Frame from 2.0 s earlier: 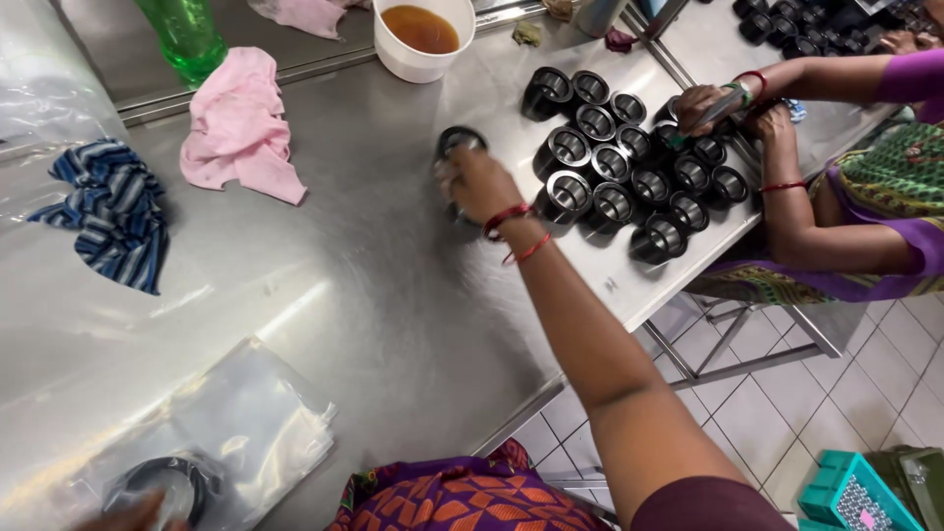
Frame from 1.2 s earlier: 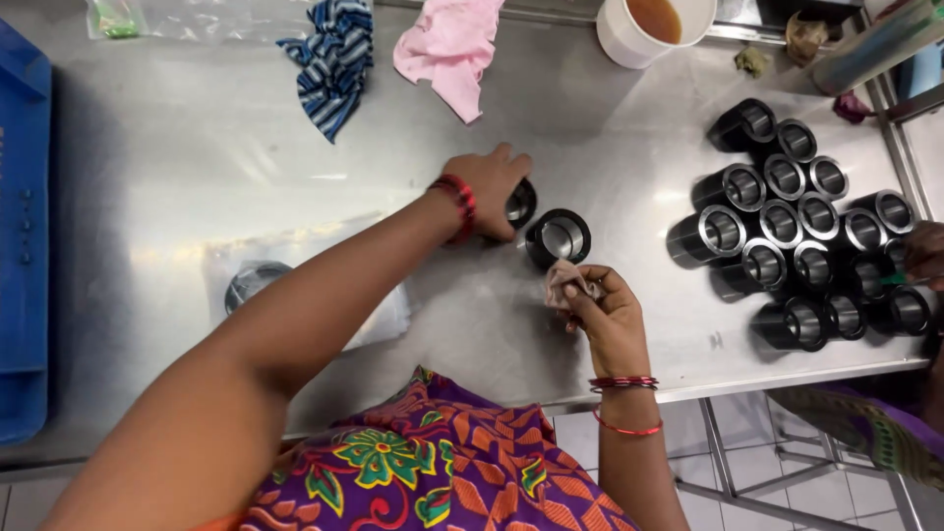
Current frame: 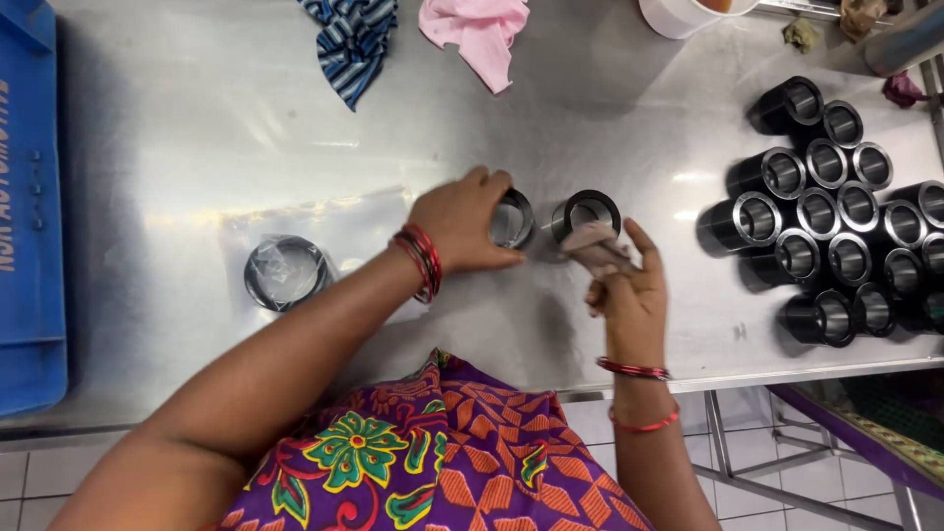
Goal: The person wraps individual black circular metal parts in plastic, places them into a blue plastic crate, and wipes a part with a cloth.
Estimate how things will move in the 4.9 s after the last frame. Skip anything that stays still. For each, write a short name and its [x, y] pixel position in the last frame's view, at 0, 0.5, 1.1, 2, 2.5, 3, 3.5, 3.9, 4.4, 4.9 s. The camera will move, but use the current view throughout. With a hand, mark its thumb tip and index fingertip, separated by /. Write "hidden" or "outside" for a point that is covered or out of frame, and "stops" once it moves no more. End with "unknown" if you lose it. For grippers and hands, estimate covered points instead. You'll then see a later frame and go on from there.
small beige wiping cloth: [594, 248] [639, 278] [590, 263] [689, 233] [662, 271] [632, 247] [604, 267] [602, 243] [726, 274] [669, 269]
black metal ring: [507, 221] [453, 57] stops
black metal ring: [588, 220] [591, 230] [554, 250] [464, 181] [463, 124] stops
black metal ring: [745, 221] [745, 221] [745, 221] [748, 213] [613, 246] [570, 218] [580, 259] [580, 232] [601, 92] [601, 92]
black metal ring: [788, 257] [788, 257] [788, 257] [788, 257] [788, 257] [788, 257] [788, 257] [788, 257] [784, 259] [553, 251]
left hand: [524, 259]/[510, 187] [580, 267]/[605, 207] [570, 295]/[563, 204] [484, 216]/[473, 124] [618, 278]/[635, 201] [592, 210]/[554, 207] [596, 262]/[576, 232] [584, 272]/[572, 198] [546, 211]/[578, 160] [556, 292]/[564, 211]
right hand: [604, 260]/[623, 220] [642, 285]/[649, 272] [586, 272]/[611, 208] [711, 239]/[734, 214] [683, 300]/[665, 255] [635, 285]/[666, 224] [602, 275]/[611, 210] [611, 252]/[625, 207] [755, 278]/[774, 255] [693, 295]/[673, 257]

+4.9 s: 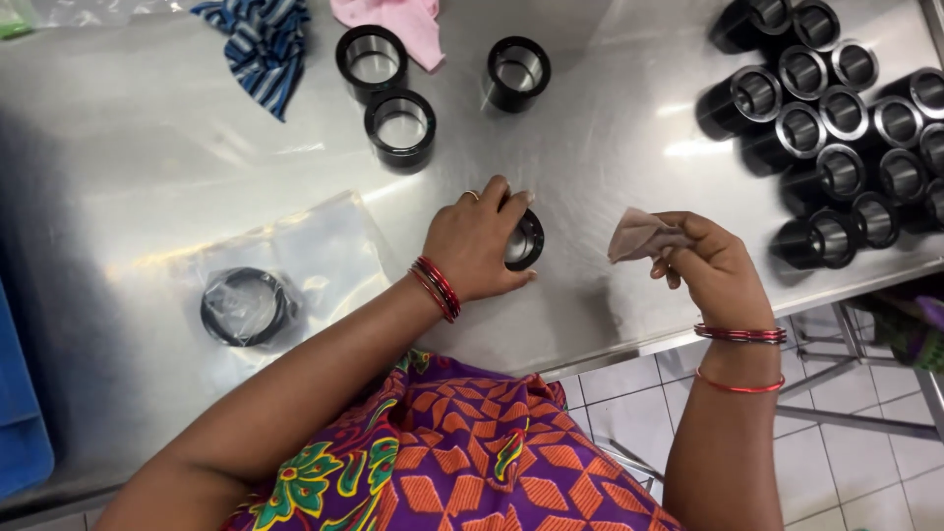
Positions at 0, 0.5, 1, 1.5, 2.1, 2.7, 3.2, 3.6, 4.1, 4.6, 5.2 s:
small beige wiping cloth: [642, 236] [547, 252] [567, 241] [618, 183] [631, 226] [577, 244] [577, 169] [576, 181] [628, 241] [577, 260] [605, 229]
black metal ring: [518, 239] [521, 237] [533, 237] [465, 128] [469, 130] [469, 130] [469, 130] [465, 88] stops
black metal ring: [794, 133] [794, 133] [794, 133] [649, 129] [548, 215] [543, 238] [473, 219] [474, 158] [463, 152] stops
black metal ring: [745, 99] [745, 99] [745, 99] [745, 99] [745, 99] [745, 99] [745, 99] [599, 117] [562, 203] [541, 255] [556, 234]
left hand: [529, 280]/[522, 196] [538, 249]/[525, 209] [555, 263]/[540, 208] [503, 179]/[534, 140] [576, 239]/[534, 187] [558, 253]/[547, 200] [492, 260]/[468, 186] [477, 192]/[483, 120] [560, 241]/[559, 165] [549, 299]/[538, 217] [573, 275]/[563, 202]
right hand: [670, 259]/[643, 223] [546, 262]/[565, 187] [562, 255]/[565, 182] [631, 177]/[655, 133] [650, 238]/[647, 206] [568, 244]/[573, 181] [604, 162]/[610, 116] [603, 167]/[598, 130] [637, 249]/[637, 234] [569, 269]/[585, 199] [620, 237]/[642, 180]

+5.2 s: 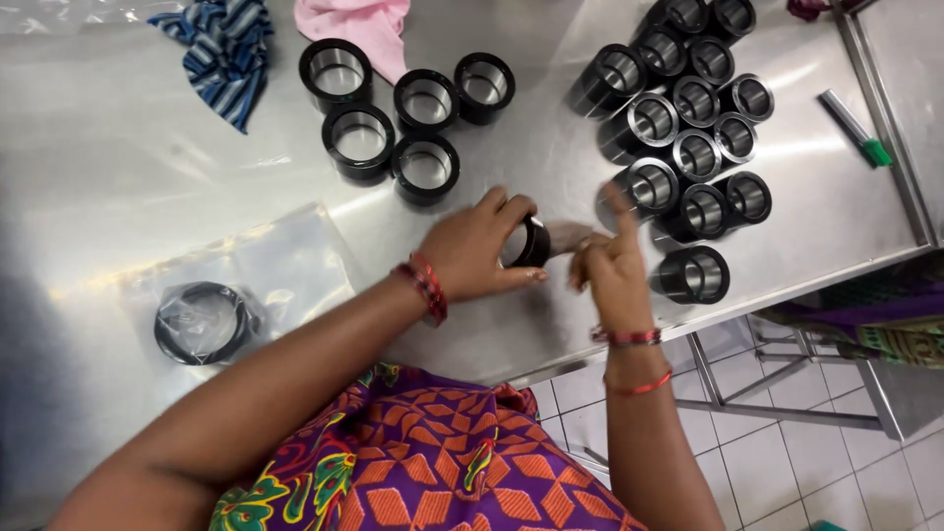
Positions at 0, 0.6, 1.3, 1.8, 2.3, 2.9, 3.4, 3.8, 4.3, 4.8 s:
small beige wiping cloth: [569, 237] [569, 302] [558, 275] [558, 264] [660, 279] [599, 304] [568, 301] [596, 290] [645, 249] [615, 302]
black metal ring: [524, 243] [496, 147] stops
black metal ring: [645, 189] [551, 261] [522, 266] [507, 260] [440, 223] [432, 231] stops
black metal ring: [693, 274] [693, 274] [693, 274] [693, 274] [709, 264] [570, 265] [541, 263] [548, 276] [539, 256] [492, 208]
black metal ring: [696, 211] [696, 211] [696, 211] [696, 211] [696, 211] [696, 211] [696, 211] [696, 211] [696, 211] [627, 240]
left hand: [540, 281]/[528, 212] [542, 295]/[567, 215] [544, 308]/[529, 215] [540, 298]/[530, 224] [490, 272]/[521, 236] [558, 314]/[563, 226] [580, 232]/[551, 244] [580, 297]/[563, 247] [552, 300]/[578, 239] [577, 290]/[592, 217]
right hand: [583, 245]/[601, 190] [598, 291]/[571, 253] [555, 284]/[561, 221] [567, 276]/[576, 220] [695, 271]/[705, 247] [632, 304]/[606, 260] [578, 304]/[607, 231] [597, 294]/[604, 228] [668, 255]/[708, 203] [643, 303]/[628, 254]

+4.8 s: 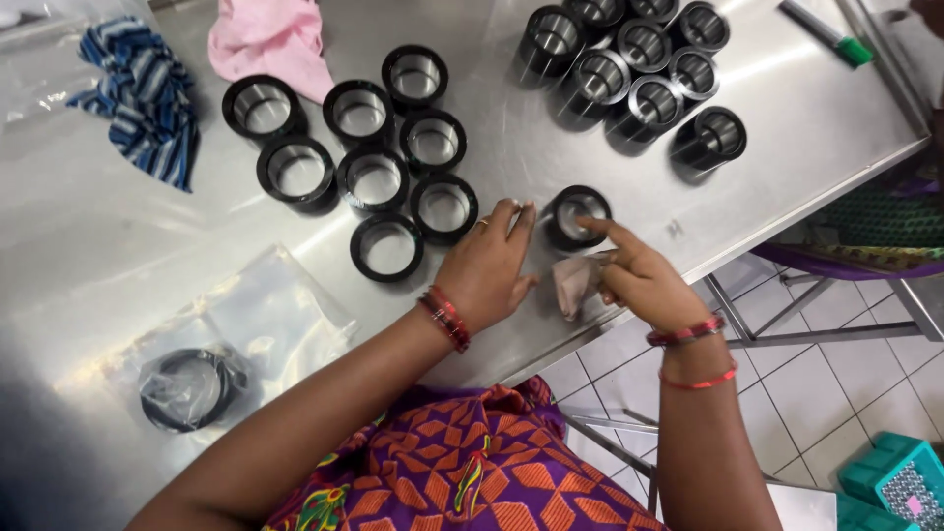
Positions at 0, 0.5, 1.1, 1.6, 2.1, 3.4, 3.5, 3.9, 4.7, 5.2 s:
small beige wiping cloth: [577, 282] [586, 263] [561, 274] [566, 228] [560, 203] [533, 254] [536, 257] [544, 148] [619, 219] [496, 233]
black metal ring: [577, 217] [517, 244] [518, 272] [505, 284] hidden [413, 286] stops
black metal ring: [594, 83] [594, 83] [594, 83] [594, 83] [567, 132] [519, 263] [524, 264] [503, 283] [459, 326] [459, 326]
black metal ring: [549, 41] [549, 41] [549, 41] [549, 41] [549, 41] [549, 41] [549, 41] [549, 41] [546, 181] [528, 222]
left hand: [531, 280]/[528, 205] [550, 273]/[507, 204] [545, 299]/[528, 237] [513, 328]/[529, 262] [506, 265]/[508, 210] [558, 300]/[541, 207] [561, 301]/[552, 218] [538, 311]/[515, 271] [569, 184]/[517, 174] [530, 283]/[502, 179]
right hand: [603, 278]/[580, 231] [605, 275]/[602, 236] [561, 279]/[568, 203] [590, 227]/[582, 171] [581, 182]/[569, 145] [581, 259]/[581, 191] [579, 256]/[568, 196] [564, 126]/[551, 79] [620, 230]/[633, 209] [548, 248]/[553, 172]

